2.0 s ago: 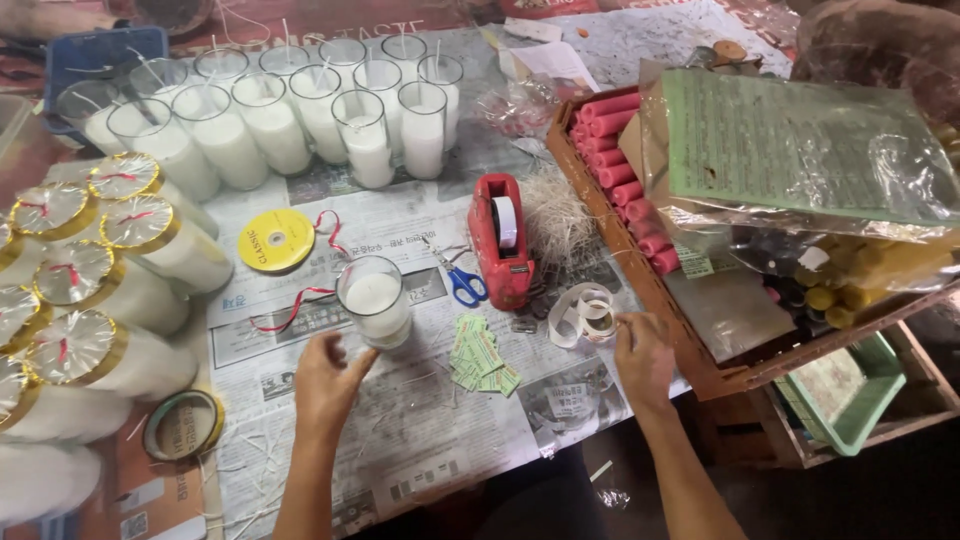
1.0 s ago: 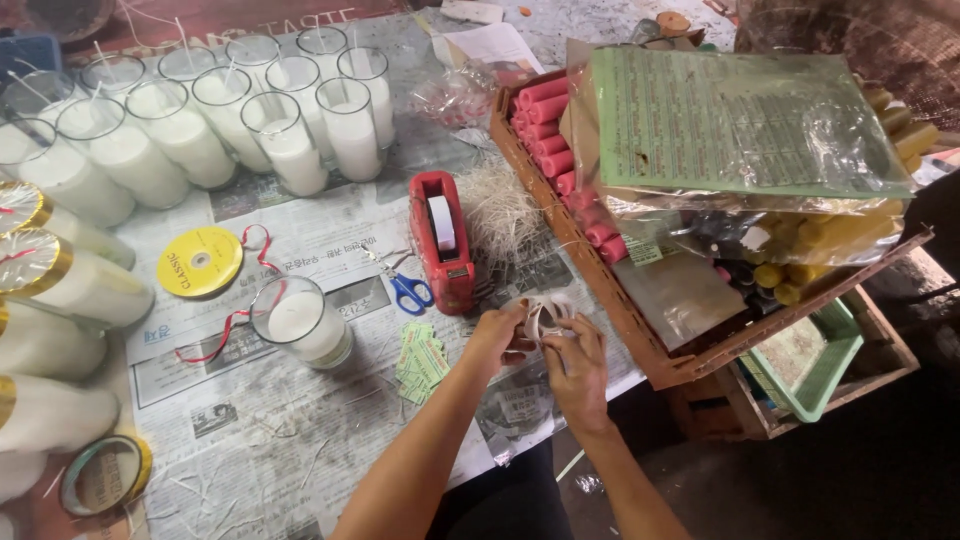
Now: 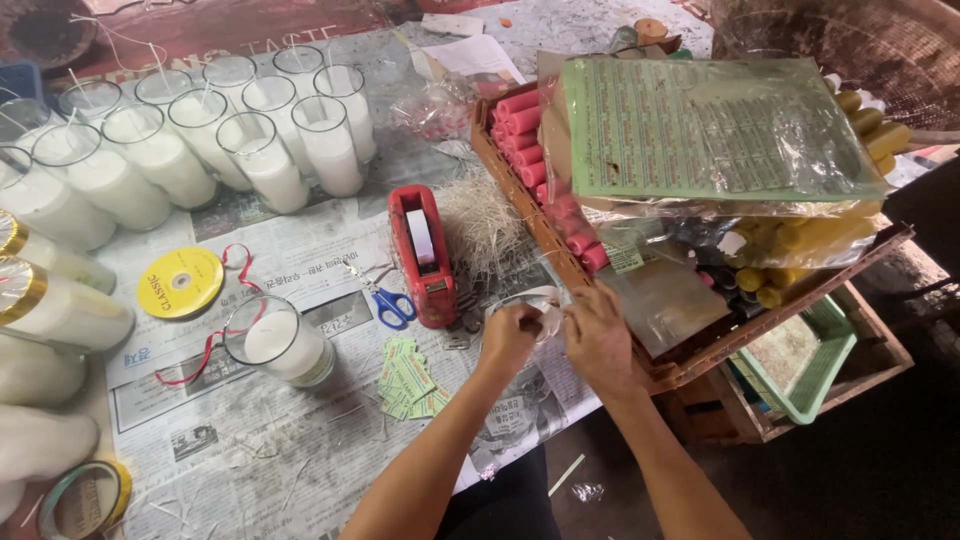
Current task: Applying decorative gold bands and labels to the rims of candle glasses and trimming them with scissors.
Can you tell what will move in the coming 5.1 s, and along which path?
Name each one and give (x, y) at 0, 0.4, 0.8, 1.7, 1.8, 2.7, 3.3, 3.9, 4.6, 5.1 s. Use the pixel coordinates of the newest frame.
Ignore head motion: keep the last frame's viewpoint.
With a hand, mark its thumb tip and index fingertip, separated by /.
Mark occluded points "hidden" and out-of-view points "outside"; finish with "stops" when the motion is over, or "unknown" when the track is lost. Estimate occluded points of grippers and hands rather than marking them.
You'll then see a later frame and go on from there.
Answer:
white candle in clear glass: (282, 343) (282, 343) (282, 343) (271, 343) (277, 334) (295, 394) (272, 379) (263, 339) (266, 349) (266, 349)
roll of gold tape: (84, 501) (84, 501) (84, 501) (84, 501) (84, 501) (84, 501) (84, 501) (94, 489) (237, 446) (277, 443)
white roll of stickers: (540, 315) (518, 316) stops
small round sticker: (495, 324) (457, 333) (412, 343) (386, 382) (377, 387) (297, 373) hidden hidden (272, 377) (272, 377)
left hand: (542, 326)/(543, 316) (512, 322)/(521, 322) (389, 347)/(416, 342) (279, 375)/(226, 307) (281, 362)/(260, 302) (248, 365)/(293, 334) (262, 381)/(254, 327) (115, 522)/(110, 501) (193, 482)/(215, 454) (247, 469)/(265, 442)
right hand: (567, 312)/(567, 311) (542, 311)/(542, 312) (444, 348)/(435, 337) (404, 390)/(399, 387) (392, 391)/(389, 387) (292, 373)/(311, 363) (270, 400)/(299, 317) (261, 369)/(297, 290) (323, 398)/(316, 368) (315, 420)/(307, 413)

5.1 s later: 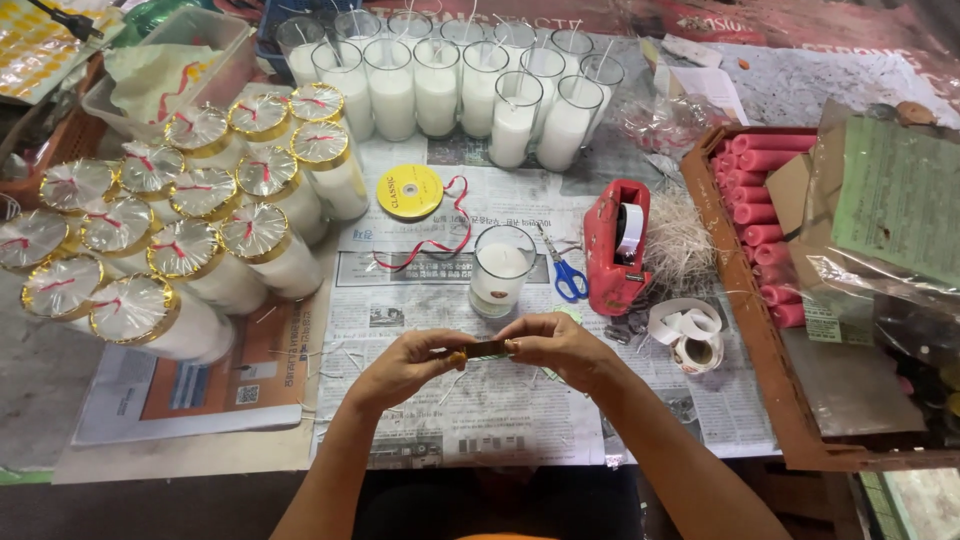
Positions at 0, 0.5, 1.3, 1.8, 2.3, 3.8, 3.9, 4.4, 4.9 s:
roll of gold tape: (480, 349) (494, 345) (469, 330) (465, 333) (459, 330) (411, 260) (412, 259) (417, 259) (420, 254)
left hand: (463, 358)/(482, 343) (480, 357)/(491, 340) (487, 355)/(489, 345) (482, 353)/(485, 343) (482, 350)/(483, 340) (441, 284)/(422, 290) (441, 284)/(422, 290) (444, 283)/(427, 290) (445, 281)/(430, 285)
right hand: (511, 345)/(502, 337) (537, 306)/(513, 313) (508, 335)/(504, 327) (510, 332)/(505, 328) (506, 345)/(494, 321) (547, 287)/(546, 287) (546, 287)/(547, 287) (550, 285)/(550, 285) (547, 269)/(548, 269)

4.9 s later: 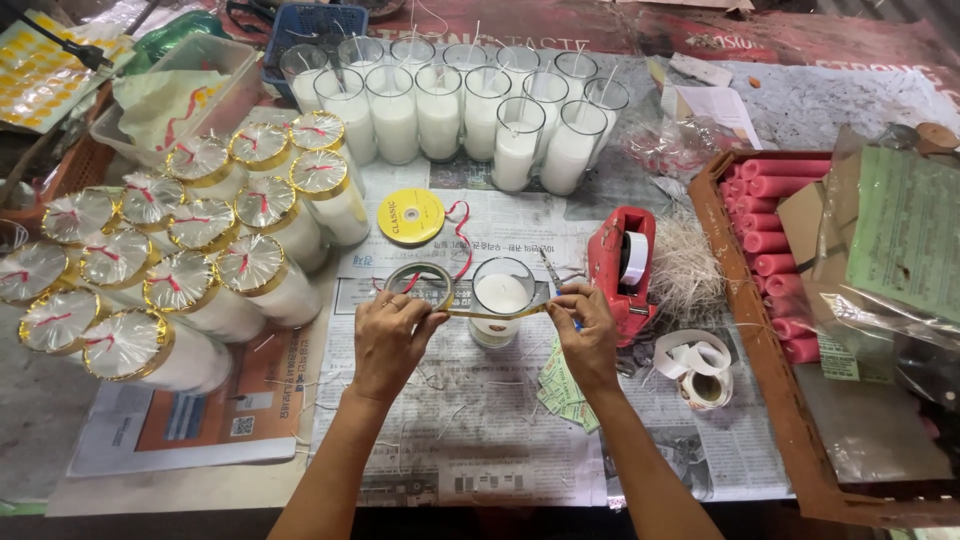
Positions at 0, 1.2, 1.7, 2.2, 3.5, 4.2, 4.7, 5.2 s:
roll of gold tape: (418, 289) (415, 291) (436, 270) (441, 291) (447, 262) (436, 288) (436, 302) (438, 252)
left hand: (445, 314)/(429, 318) (444, 318)/(428, 319) (458, 300)/(443, 301) (478, 316)/(458, 317) (467, 291)/(451, 286) (471, 315)/(454, 319) (474, 334)/(450, 336) (461, 282)/(447, 276)
right hand: (550, 302)/(551, 302) (477, 326)/(527, 269) (483, 343)/(519, 276) (509, 343)/(524, 271) (485, 347)/(517, 274) (477, 349)/(534, 285) (480, 337)/(526, 276) (483, 346)/(515, 279)

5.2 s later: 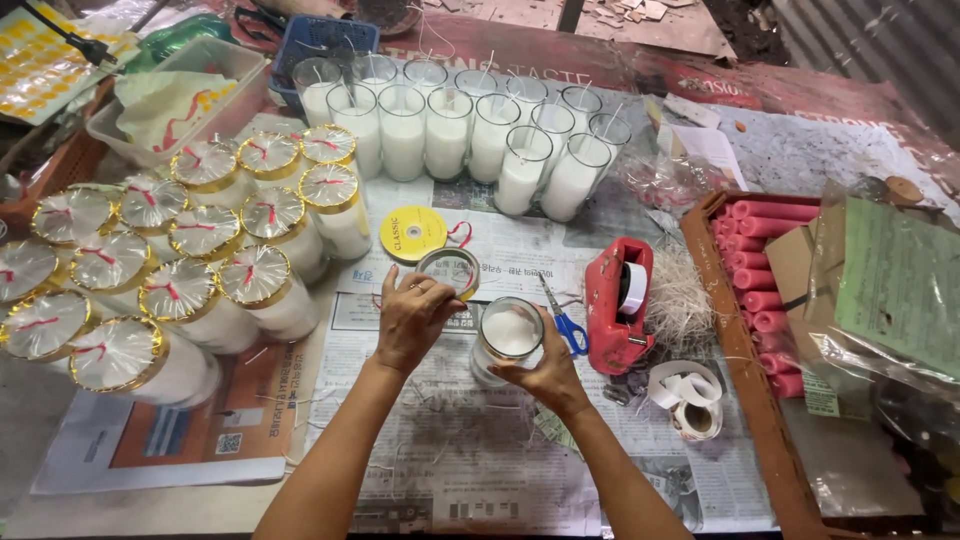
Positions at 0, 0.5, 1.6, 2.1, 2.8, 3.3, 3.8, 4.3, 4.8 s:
roll of gold tape: (446, 274) (457, 289) (445, 321) (444, 270) (440, 292) (436, 328) (411, 264) (444, 269) (444, 283)
left hand: (467, 305)/(453, 299) (477, 316)/(463, 310) (494, 357)/(466, 359) (459, 304)/(448, 296) (456, 325)/(447, 311) (479, 353)/(464, 359) (425, 303)/(412, 298) (459, 302)/(445, 295) (457, 316)/(447, 306)
right hand: (487, 372)/(521, 306) (500, 377)/(545, 296) (480, 354)/(539, 309) (482, 370)/(516, 300) (481, 374)/(536, 308) (472, 362)/(515, 294) (470, 366)/(510, 301) (481, 372)/(501, 298) (477, 385)/(527, 325)

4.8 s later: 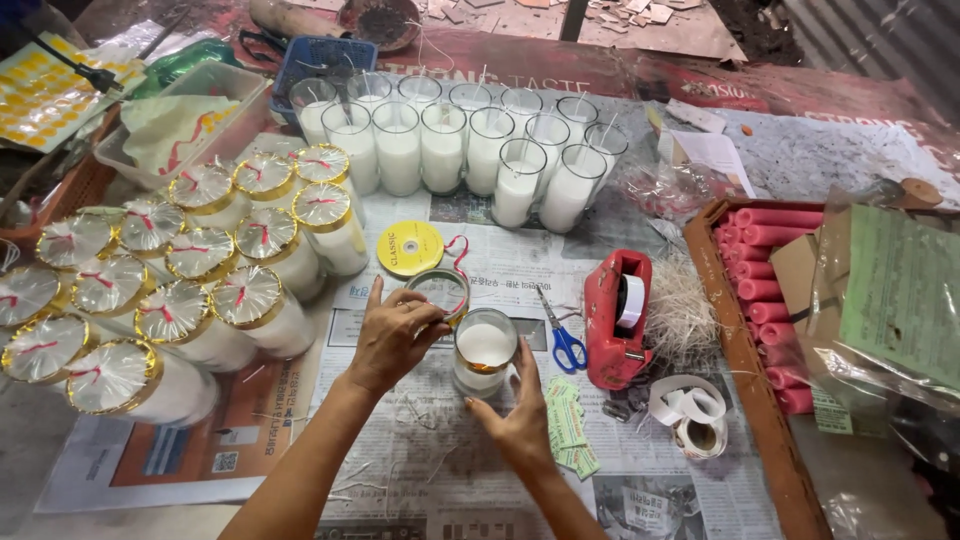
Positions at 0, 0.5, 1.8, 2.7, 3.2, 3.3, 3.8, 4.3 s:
roll of gold tape: (437, 297) (420, 346) (447, 296) (411, 352) (404, 331) (399, 340) (366, 305) (429, 287)
left hand: (450, 330)/(440, 320) (462, 365)/(446, 374) (450, 318)/(445, 312) (453, 366)/(440, 374) (429, 368)/(406, 363) (429, 374)/(399, 374) (384, 335)/(370, 336) (445, 307)/(435, 308)
right hand: (469, 400)/(521, 338) (466, 377)/(512, 296) (478, 388)/(487, 306) (456, 376)/(502, 304) (446, 373)/(495, 315) (445, 374)/(493, 316) (448, 375)/(496, 316) (458, 382)/(490, 314)

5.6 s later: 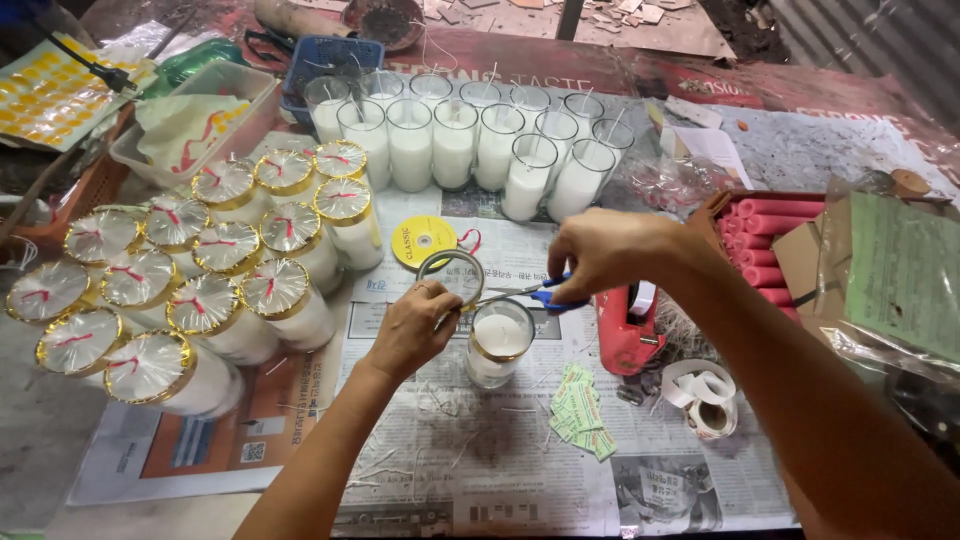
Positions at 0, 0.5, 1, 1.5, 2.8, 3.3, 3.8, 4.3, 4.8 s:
roll of gold tape: (450, 279) (448, 277) (448, 277) (406, 285) (370, 338) stops
blue-handled scissors: (540, 295) (490, 302) (496, 307) (529, 277) (547, 323) stops
left hand: (456, 312)/(457, 309) (456, 309)/(460, 307) (458, 307)/(461, 306) (423, 313)/(424, 312) (528, 355)/(474, 286) (470, 376)/(395, 313) (460, 388)/(418, 336) (521, 371)/(505, 357) (511, 354)/(509, 356)
right hand: (548, 306)/(557, 287) (486, 308)/(501, 281) (495, 316)/(497, 280) (527, 282)/(528, 258) (653, 324)/(656, 330) (656, 350)/(658, 351) (578, 366)/(572, 368) (546, 354)/(544, 377) (579, 340)/(530, 349)

